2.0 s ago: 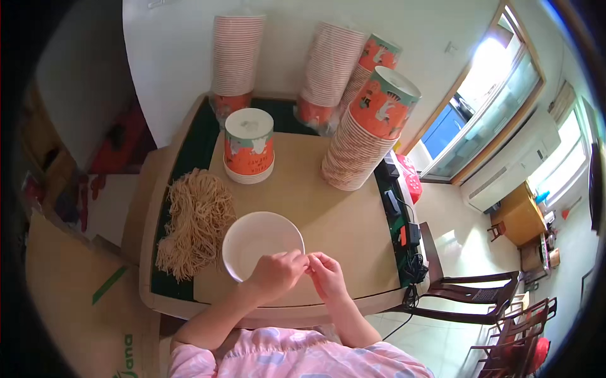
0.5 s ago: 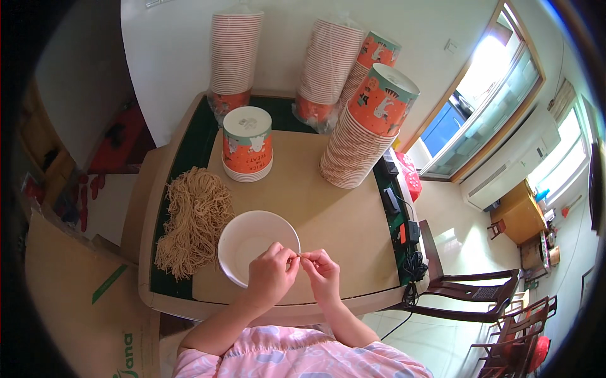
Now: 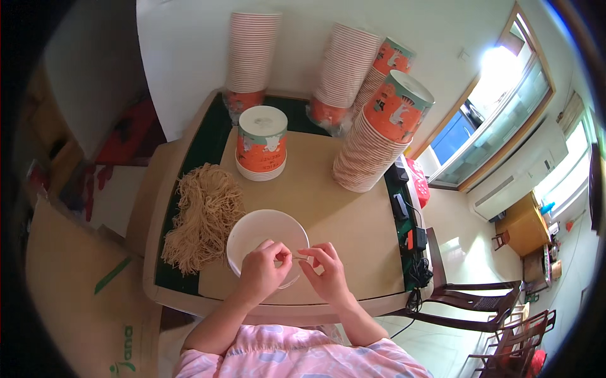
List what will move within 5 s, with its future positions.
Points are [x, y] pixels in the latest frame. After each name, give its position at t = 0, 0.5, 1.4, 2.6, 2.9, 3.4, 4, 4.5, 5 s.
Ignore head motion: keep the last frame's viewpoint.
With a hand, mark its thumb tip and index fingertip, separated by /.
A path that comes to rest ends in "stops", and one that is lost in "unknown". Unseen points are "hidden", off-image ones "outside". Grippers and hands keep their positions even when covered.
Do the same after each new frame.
left hand: [289, 259]/[286, 257] [298, 261]/[296, 257] [291, 259]/[291, 249] [292, 253]/[290, 249] [290, 254]/[293, 245] [293, 251]/[290, 252] [294, 252]/[285, 257] stops

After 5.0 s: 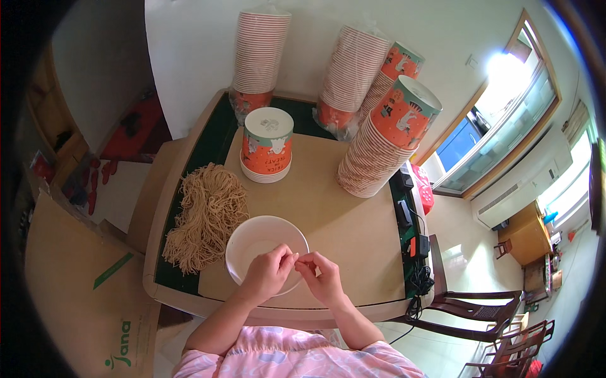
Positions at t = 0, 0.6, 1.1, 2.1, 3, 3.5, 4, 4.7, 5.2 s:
orange paper bucket with white inside: [267, 253] [267, 253] [268, 253] [279, 255] [274, 252] stops
piece of tan twine: [294, 262] [292, 262] [291, 263] [289, 260] [298, 263] [302, 268] stops
left hand: [296, 258]/[289, 262] [290, 256]/[284, 259] [289, 257]/[282, 259] [279, 266]/[278, 261] [296, 269]/[289, 270] [300, 274]/[295, 275] [298, 277]/[293, 280] [294, 280]/[290, 282] [293, 278]/[290, 280]
right hand: [297, 264]/[298, 261] [296, 267]/[297, 264] [295, 268]/[296, 266] [307, 262]/[306, 259] [306, 265]/[305, 261] [307, 269]/[307, 264] [307, 270]/[307, 263] [308, 270]/[306, 264] [312, 269]/[312, 265]

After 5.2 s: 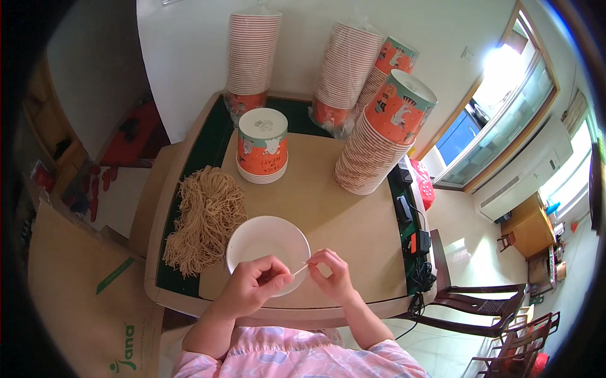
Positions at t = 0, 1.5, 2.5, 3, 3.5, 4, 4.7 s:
orange paper bucket with white inside: [268, 253] [276, 272] [300, 231] [301, 234] [302, 232] [291, 230] [291, 228]
piece of tan twine: [298, 271] [290, 258] [289, 239] [284, 259] [289, 253] [288, 238] [290, 235]
left hand: [289, 278]/[286, 280] [282, 269]/[279, 271] [282, 250]/[293, 259] [278, 271]/[285, 277] [286, 270]/[288, 260] [292, 259]/[294, 253] [295, 261]/[302, 247]
right hand: [310, 268]/[310, 264] [301, 246]/[301, 238] [290, 292]/[285, 280] [328, 284]/[324, 278] [313, 305]/[317, 298] [315, 277]/[315, 273] [315, 262]/[322, 256]

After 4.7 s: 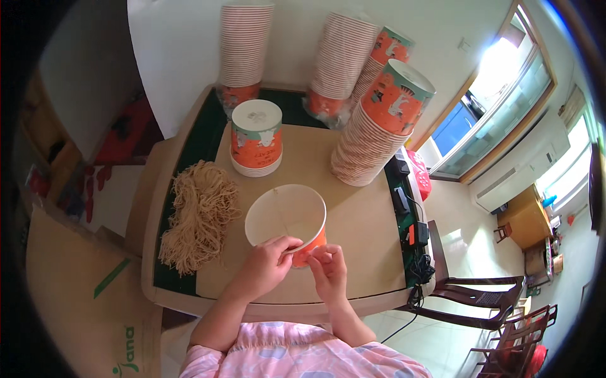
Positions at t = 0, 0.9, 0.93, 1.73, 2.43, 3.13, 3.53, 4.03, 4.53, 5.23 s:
piece of tan twine: [286, 230] [295, 245] [295, 245] [296, 250] [299, 251] [301, 251] stops
left hand: [291, 256]/[299, 242] [308, 287]/[310, 272] [307, 287]/[309, 275] [302, 283]/[297, 282] [301, 277]/[292, 275] [298, 282]/[301, 277] [297, 279]/[297, 274] [290, 274]/[287, 272] [298, 281]/[296, 277] [299, 279]/[297, 277]
right hand: [313, 256]/[320, 250] [313, 277]/[316, 259] [313, 278]/[318, 258] [303, 285]/[306, 279] [306, 284]/[312, 281] [304, 283]/[307, 282] stops

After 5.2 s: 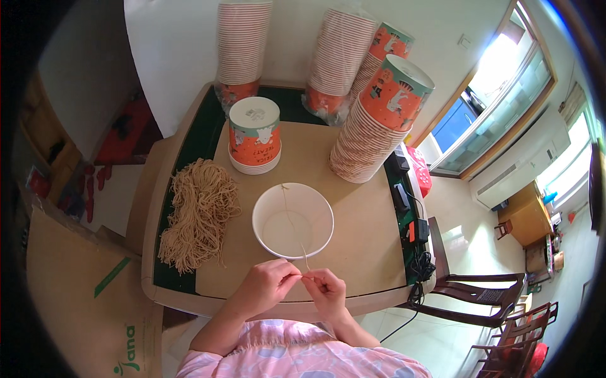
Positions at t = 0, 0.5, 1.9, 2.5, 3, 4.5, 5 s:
piece of tan twine: [303, 249] [303, 248] [304, 249] [303, 249] [303, 248] [289, 228] [288, 228]
left hand: [298, 277]/[296, 275] [299, 275]/[291, 277] [299, 276]/[291, 277] [301, 274]/[296, 276] [307, 274]/[303, 272] [292, 254]/[297, 248] [294, 255]/[296, 249]
right hand: [303, 279]/[305, 277] [298, 281]/[301, 280] [302, 279]/[304, 278] [305, 278]/[306, 276] [310, 276]/[314, 275] [310, 256]/[316, 257] [311, 254]/[316, 254]

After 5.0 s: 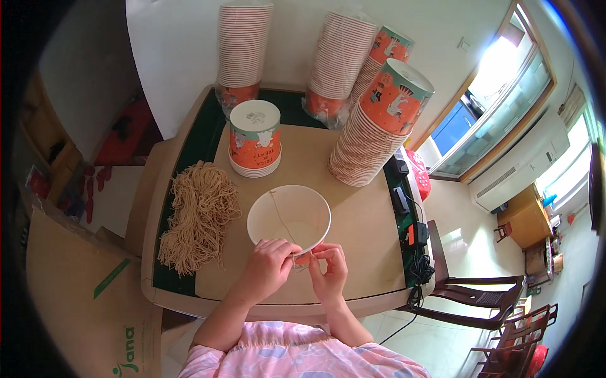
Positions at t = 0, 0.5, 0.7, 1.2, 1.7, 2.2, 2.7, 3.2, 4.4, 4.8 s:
orange paper bucket with white inside: [289, 223] [289, 223] [289, 223] [289, 224] [289, 223] [289, 224] [293, 228] [286, 231] [280, 232] [280, 231]
piece of tan twine: [288, 232] [288, 233] [288, 233] [288, 233] [288, 233] [289, 234] [296, 244] [303, 266] [297, 277] [301, 247]
left hand: [293, 258]/[296, 253] [294, 259]/[297, 253] [294, 259]/[297, 254] [294, 260]/[298, 253] [296, 259]/[298, 254] [296, 260]/[298, 255] [297, 269]/[302, 263] [300, 264]/[294, 260] [299, 258]/[304, 254] [291, 245]/[289, 242]

